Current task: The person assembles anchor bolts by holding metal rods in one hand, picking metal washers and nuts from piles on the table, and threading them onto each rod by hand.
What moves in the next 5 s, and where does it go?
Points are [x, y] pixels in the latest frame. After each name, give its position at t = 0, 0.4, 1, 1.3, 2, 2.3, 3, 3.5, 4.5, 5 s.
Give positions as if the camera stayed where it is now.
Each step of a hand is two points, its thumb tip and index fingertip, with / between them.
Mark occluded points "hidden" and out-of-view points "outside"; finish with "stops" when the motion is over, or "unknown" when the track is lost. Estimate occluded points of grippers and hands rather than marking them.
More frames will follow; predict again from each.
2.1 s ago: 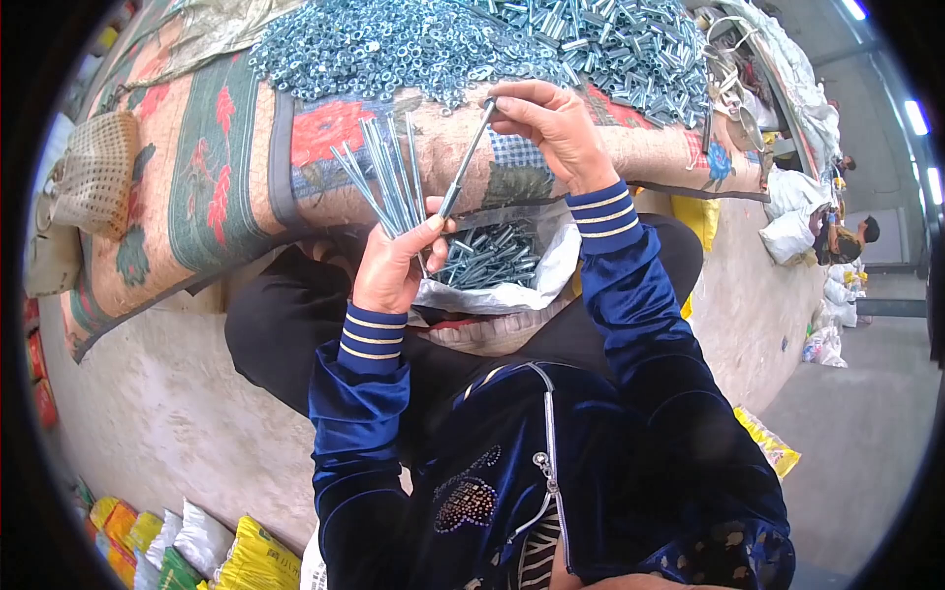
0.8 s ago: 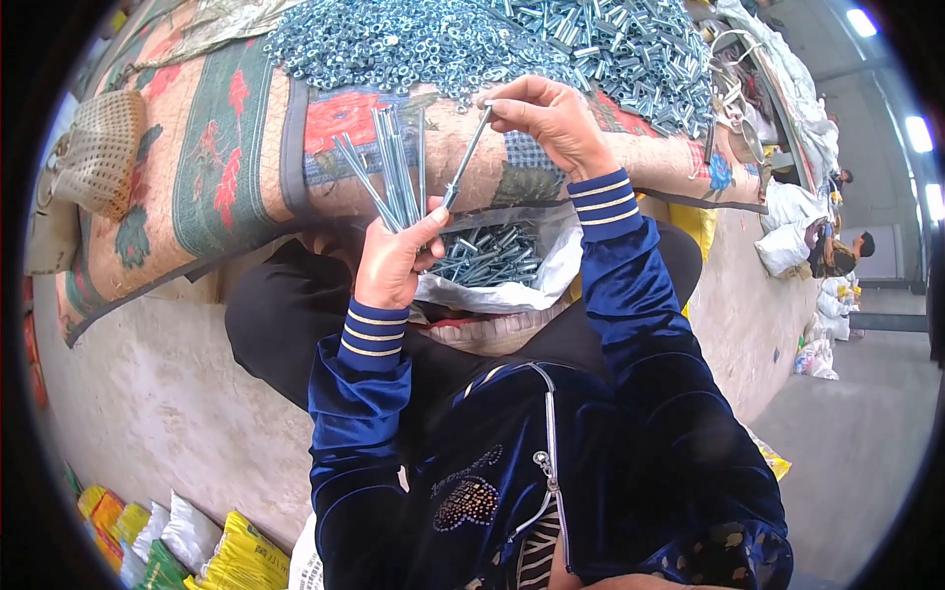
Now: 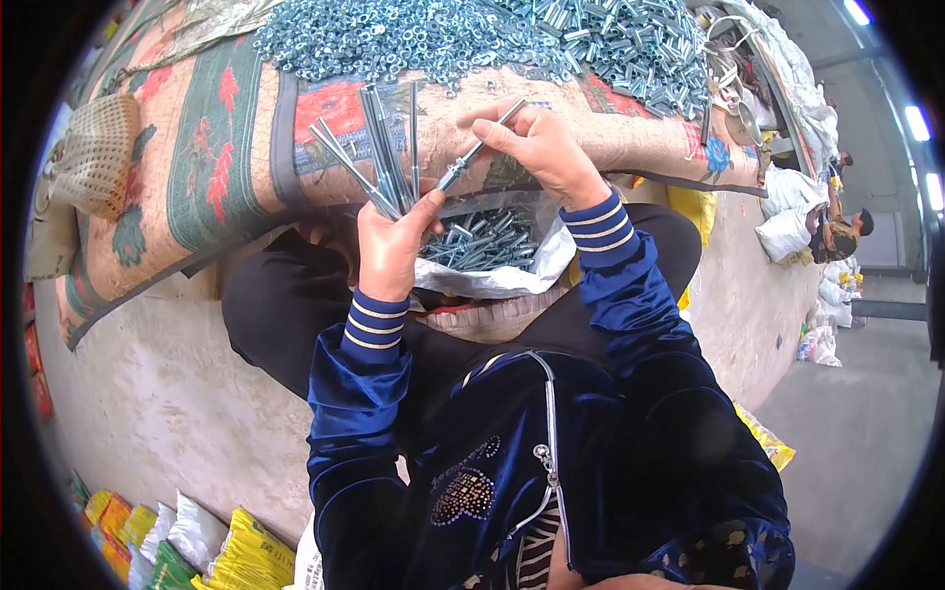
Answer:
threaded anchor bolt: hidden hidden [426, 154] [440, 157] [448, 174] [441, 158] [430, 153] [444, 154] stops
metal sleeve: hidden hidden hidden [572, 53] [432, 208] [419, 218] hidden hidden hidden hidden
left hand: [439, 196]/[436, 189] [443, 198]/[441, 190] [428, 192]/[432, 196] [432, 191]/[434, 190] [422, 183]/[438, 176] [422, 186]/[429, 186] [416, 184]/[418, 184] [426, 187]/[425, 185] [426, 187]/[428, 184] [422, 186]/[419, 178]
right hand: [487, 109]/[471, 113] [479, 130]/[473, 125] [570, 75]/[571, 74] [579, 63]/[579, 50] [446, 206]/[436, 193] [546, 76]/[548, 67] [497, 84]/[499, 79] [481, 98]/[475, 85] [478, 109]/[471, 100] [468, 77]/[475, 72]

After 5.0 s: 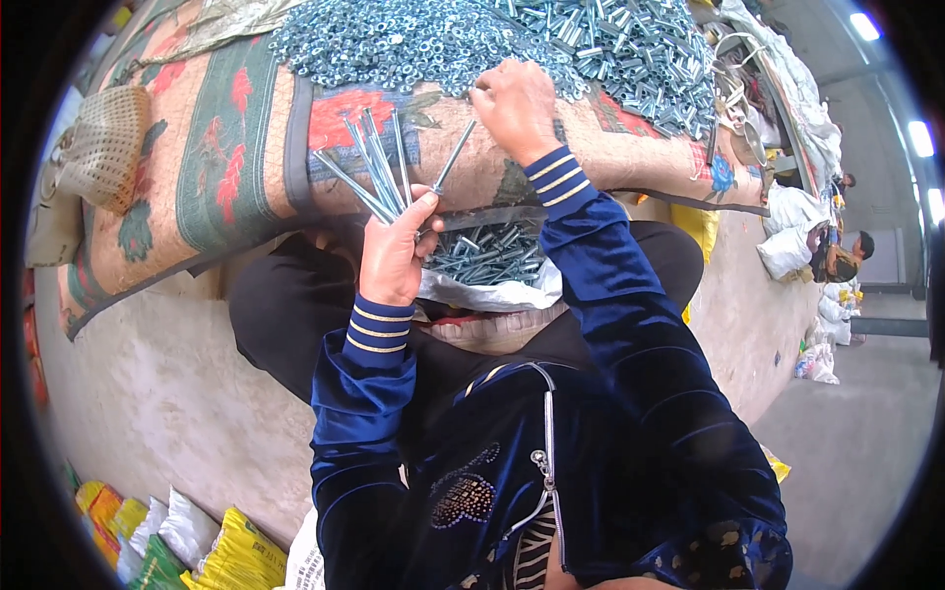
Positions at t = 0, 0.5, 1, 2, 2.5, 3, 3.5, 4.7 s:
bunch of metal rods: [380, 177] [391, 175] [378, 175] [406, 178] [410, 177] [418, 178] [443, 185] [406, 184]
threaded anchor bolt: [452, 162] [467, 168] [467, 164] [487, 161] [487, 161] [492, 160] hidden hidden
metal sleeve: hidden hidden [437, 205] [458, 188] [458, 191] [458, 193] hidden hidden
metal nut: hidden [494, 135] [448, 191] [471, 174] [472, 176] [472, 177] hidden hidden
left hand: [431, 199]/[428, 191] [439, 202]/[439, 194] [422, 184]/[431, 175] [451, 205]/[452, 201] [452, 207]/[453, 204] [456, 208]/[457, 206] [475, 225]/[485, 227] [445, 208]/[456, 214]
right hand: [478, 90]/[486, 86] [493, 139]/[487, 136] [451, 172]/[451, 182] [482, 145]/[477, 141] [491, 149]/[478, 137] [474, 174]/[465, 164] [481, 116]/[473, 110] [563, 45]/[567, 39]

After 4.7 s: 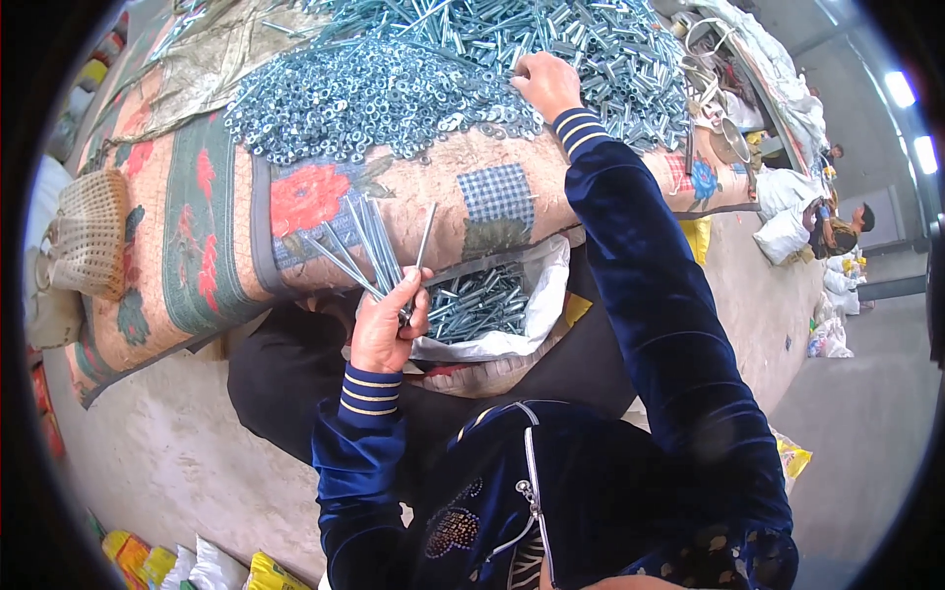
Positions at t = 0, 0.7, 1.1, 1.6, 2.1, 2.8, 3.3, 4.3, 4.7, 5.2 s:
bunch of metal rods: [374, 254] [367, 247] [369, 247] [359, 251] [350, 255] [354, 253] [351, 251] [337, 250] [353, 249] [386, 247]
threaded anchor bolt: [422, 248] [420, 243] [429, 242] [420, 258] [409, 244] [408, 247] [411, 244] [403, 236] [424, 246] [456, 221]
metal sleeve: hidden [522, 90] [472, 160] [405, 297] [396, 304] [396, 303] [397, 302] [391, 297] [405, 301] [442, 257]
metal nut: hidden hidden hidden hidden hidden hidden hidden hidden [437, 206] [451, 229]
left hand: [414, 274]/[427, 276] [411, 265]/[425, 272] [414, 267]/[426, 271] [400, 262]/[418, 257] [402, 270]/[408, 268] [401, 270]/[407, 268] [404, 268]/[408, 266] [394, 265]/[395, 260] [411, 271]/[411, 265] [426, 275]/[440, 280]
right hand: [521, 73]/[525, 66] [520, 95]/[518, 86] [488, 159]/[471, 151] [418, 277]/[412, 265] [460, 145]/[448, 141] [493, 140]/[483, 137] [465, 150]/[472, 146] [435, 144]/[437, 137] [441, 213]/[439, 200] [448, 217]/[448, 213]

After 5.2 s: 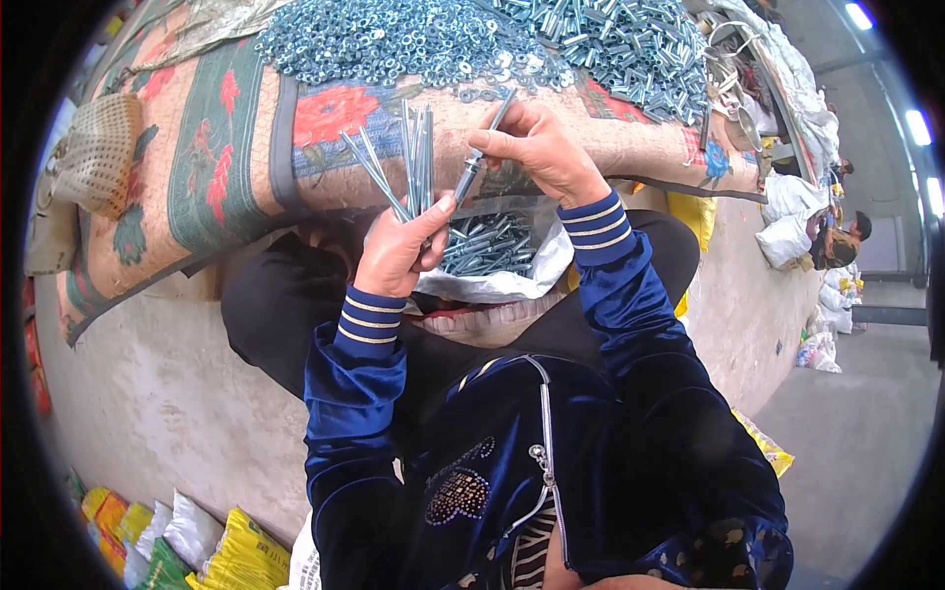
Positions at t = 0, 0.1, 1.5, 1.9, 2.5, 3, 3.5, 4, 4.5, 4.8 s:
bunch of metal rods: [409, 168] [407, 166] [403, 168] [410, 167] [431, 178] [401, 175] [432, 182] [389, 174] stops
threaded anchor bolt: hidden hidden hidden hidden hidden [425, 158] [476, 177] [424, 164] stops
metal sleeve: hidden hidden hidden hidden hidden hidden [497, 136] [417, 232] stops
metal nut: [478, 153] [475, 155] [462, 163] [466, 169] hidden hidden hidden hidden hidden hidden
left hand: [447, 198]/[459, 207] [446, 195]/[459, 203] [444, 198]/[442, 200] [450, 201]/[446, 200] [451, 206]/[446, 204] [430, 193]/[436, 191] [466, 219]/[470, 215] [427, 192]/[439, 199] [426, 189]/[430, 188] [422, 190]/[432, 192]
right hand: [477, 140]/[476, 139] [477, 140]/[476, 139] [478, 126]/[470, 119] [462, 170]/[460, 158] [459, 172]/[452, 158] [617, 96]/[617, 90] [509, 136]/[495, 120] [492, 102]/[495, 108] [520, 77]/[522, 69] [512, 93]/[516, 87]

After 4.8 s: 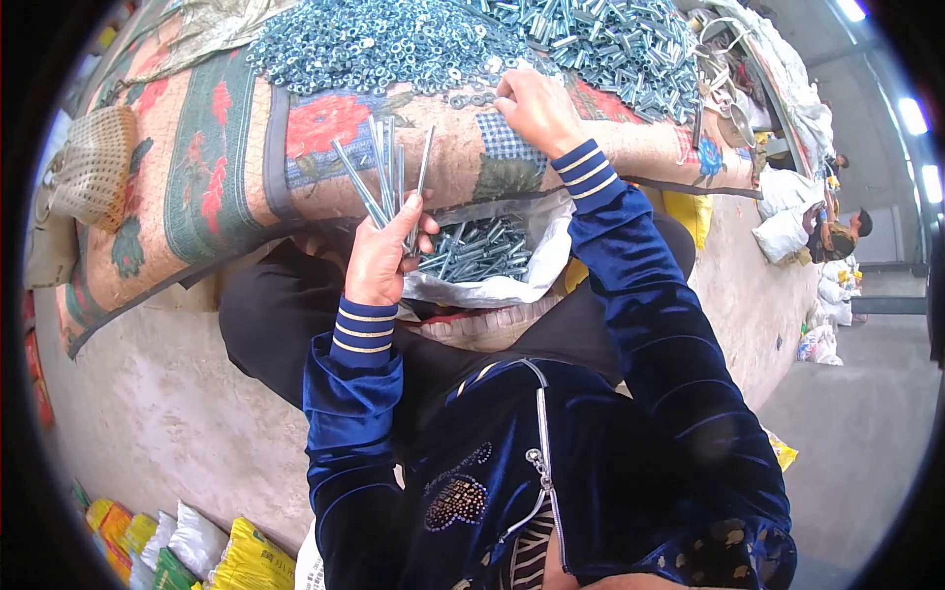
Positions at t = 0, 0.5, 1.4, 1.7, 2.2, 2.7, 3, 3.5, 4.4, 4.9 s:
bunch of metal rods: [382, 180] [395, 179] [368, 170] [357, 174] [384, 173] [384, 172] [383, 176] [385, 177] [387, 180] [395, 171]
threaded anchor bolt: [422, 174] [448, 177] [426, 158] [417, 157] [445, 169] [458, 155] [462, 157] [466, 151] hidden hidden
metal sleeve: [412, 239] [422, 240] hidden hidden hidden [431, 197] [437, 185] [437, 185] hidden hidden
metal nut: hidden hidden hidden hidden [465, 123] [449, 166] [453, 166] [446, 170] hidden hidden
left hand: [416, 197]/[426, 198] [432, 202]/[441, 211] [415, 187]/[422, 190] [411, 188]/[412, 190] [427, 198]/[431, 200] [413, 191]/[428, 208] [423, 199]/[429, 204] [427, 200]/[431, 199] [412, 197]/[417, 197] [424, 184]/[435, 183]
right hand: [504, 98]/[508, 91] [476, 125]/[475, 121] [443, 111]/[433, 97] [456, 80]/[453, 72] [474, 121]/[466, 114] [455, 157]/[448, 153] [462, 131]/[441, 134] [466, 130]/[456, 137] [636, 119]/[654, 110] [623, 71]/[636, 77]

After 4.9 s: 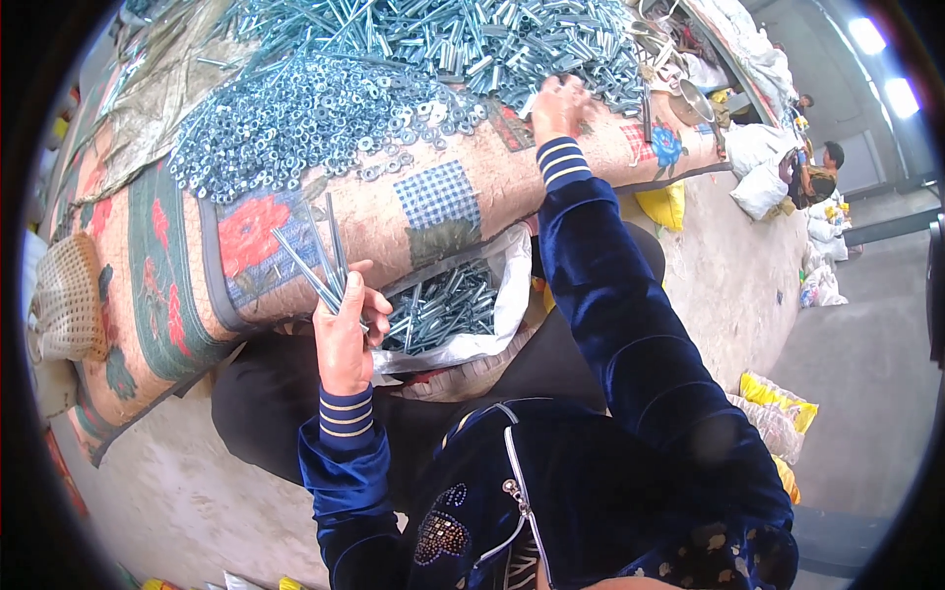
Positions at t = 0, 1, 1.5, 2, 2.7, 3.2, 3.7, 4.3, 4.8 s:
bunch of metal rods: [325, 268] [311, 274] [326, 278] [319, 279] [301, 284] [296, 285] [309, 278] [300, 278] [316, 275]
threaded anchor bolt: hidden [342, 267] [364, 274] [368, 291] [336, 274] [330, 270] [353, 273] [345, 262] [365, 272]
metal sleeve: hidden hidden [399, 161] [376, 236] [345, 322] [343, 321] [355, 324] [346, 320] [362, 307]
metal nut: hidden hidden hidden hidden hidden hidden hidden [342, 196] [361, 278]
left hand: [355, 276]/[367, 267] [341, 285]/[353, 281] [356, 291]/[364, 295] [349, 288]/[367, 284] [333, 289]/[346, 287] [330, 290]/[339, 287] [351, 292]/[355, 288] [344, 290]/[342, 286] [338, 285]/[356, 285]
right hand: [549, 77]/[565, 79] [477, 95]/[474, 83] [404, 156]/[396, 142] [384, 217]/[380, 212] [427, 138]/[441, 133] [359, 161]/[366, 152] [361, 232]/[349, 219] [350, 196]/[349, 191] [363, 271]/[361, 260]

